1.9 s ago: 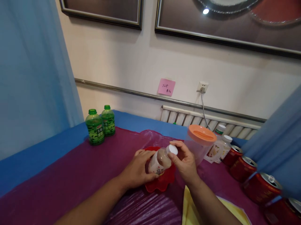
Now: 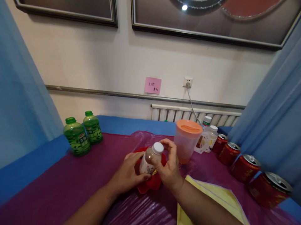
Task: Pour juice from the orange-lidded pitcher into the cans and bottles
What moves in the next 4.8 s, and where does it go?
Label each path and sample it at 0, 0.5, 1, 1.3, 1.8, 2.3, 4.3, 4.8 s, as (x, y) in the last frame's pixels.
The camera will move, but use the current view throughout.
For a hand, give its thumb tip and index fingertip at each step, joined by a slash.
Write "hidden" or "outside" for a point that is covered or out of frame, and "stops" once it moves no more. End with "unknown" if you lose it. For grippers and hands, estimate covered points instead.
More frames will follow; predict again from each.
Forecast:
clear bottle with white cap: (150, 159) (151, 161) (149, 156) (163, 153) (220, 152) (217, 150) (215, 153) (215, 153)
green plastic bottle: (77, 137) (77, 137) (77, 137) (77, 137) (77, 137) (77, 137) (87, 125) (147, 152)
left hand: (149, 175)/(149, 154) (149, 176)/(151, 156) (149, 170)/(148, 151) (149, 172)/(147, 150) (146, 159)/(145, 149) (145, 160)/(146, 151) (138, 166)/(141, 154) (146, 168)/(142, 149)
right hand: (153, 158)/(164, 141) (158, 155)/(161, 144) (145, 163)/(153, 142) (161, 155)/(169, 140) (216, 147)/(229, 142) (212, 144)/(225, 141) (79, 130)/(91, 115) (142, 157)/(149, 139)

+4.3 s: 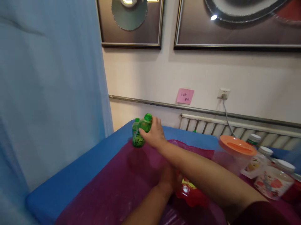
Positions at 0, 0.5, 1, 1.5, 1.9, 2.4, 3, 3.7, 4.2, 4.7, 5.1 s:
green plastic bottle: (145, 126) (198, 158) (187, 156) (187, 157) (189, 161) (192, 163) stops
orange-lidded pitcher: (233, 156) (233, 156) (233, 156) (230, 155) (240, 141) (238, 138) (234, 137) stops
left hand: (183, 169)/(183, 158) (197, 173)/(188, 154) (189, 165)/(183, 154) (188, 167)/(182, 154) (191, 171)/(186, 157) (193, 177)/(189, 160) (193, 177)/(189, 162) (194, 178)/(191, 165) stops
right hand: (141, 129)/(148, 118) (195, 161)/(204, 147) (240, 158)/(248, 147) (259, 148)/(254, 158) (262, 118)/(270, 132) (243, 112)/(259, 122) (234, 114)/(254, 121) (231, 115)/(253, 120) (230, 115)/(252, 119) (230, 113)/(253, 117) (230, 112)/(253, 116)

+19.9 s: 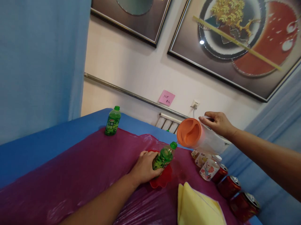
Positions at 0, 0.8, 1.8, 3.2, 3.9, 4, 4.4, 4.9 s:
orange-lidded pitcher: (199, 136) (200, 136) (199, 137) (199, 138) (198, 137) (198, 137) (196, 141) (186, 151)
left hand: (162, 169)/(161, 160) (162, 170)/(161, 160) (162, 170)/(160, 160) (162, 169)/(161, 160) (162, 170)/(161, 160) (162, 170)/(161, 160) (161, 170)/(161, 159) (162, 164)/(159, 151)
right hand: (198, 118)/(212, 124) (198, 119)/(211, 124) (198, 120)/(211, 124) (199, 120)/(210, 125) (197, 120)/(210, 125) (197, 120)/(210, 125) (201, 123)/(211, 131) (203, 143)/(201, 152)

